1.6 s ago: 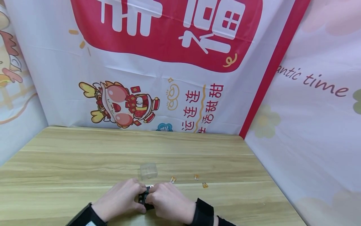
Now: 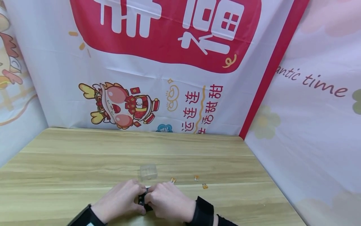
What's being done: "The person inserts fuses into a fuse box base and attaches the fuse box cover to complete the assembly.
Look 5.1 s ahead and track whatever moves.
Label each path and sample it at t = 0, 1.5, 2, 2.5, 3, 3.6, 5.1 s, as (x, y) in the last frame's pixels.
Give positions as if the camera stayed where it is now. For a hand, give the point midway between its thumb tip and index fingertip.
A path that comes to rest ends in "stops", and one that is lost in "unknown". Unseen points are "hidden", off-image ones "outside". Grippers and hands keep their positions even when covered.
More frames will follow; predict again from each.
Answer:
right hand: (148, 203) (147, 202) (147, 202) (148, 200) (156, 182) (169, 172) (169, 181)

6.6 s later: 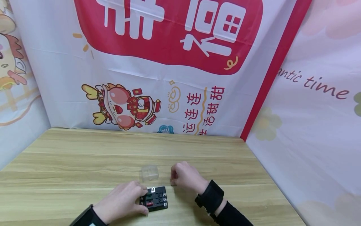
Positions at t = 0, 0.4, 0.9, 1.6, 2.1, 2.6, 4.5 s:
orange blade fuse: hidden hidden (171, 178) (169, 176) (165, 179) (158, 189) (157, 191)
right hand: (170, 181) (168, 178) (168, 175) (167, 175) (162, 179) (156, 188) (154, 191)

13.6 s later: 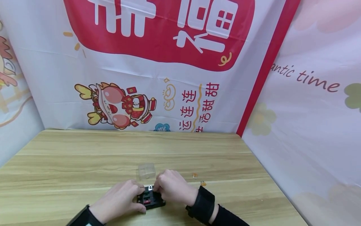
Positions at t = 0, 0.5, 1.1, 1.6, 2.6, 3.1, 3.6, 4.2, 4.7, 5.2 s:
right hand: (154, 188) (154, 189) (154, 189) (155, 190) (155, 190) (155, 190) (158, 184) (161, 179) (167, 173) (176, 171)

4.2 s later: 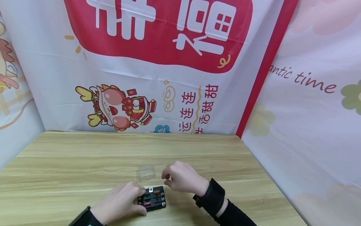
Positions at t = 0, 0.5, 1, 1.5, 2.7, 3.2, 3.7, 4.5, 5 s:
right hand: (161, 180) (168, 174) (176, 171) (184, 174) (202, 178) (201, 180) (199, 184) stops

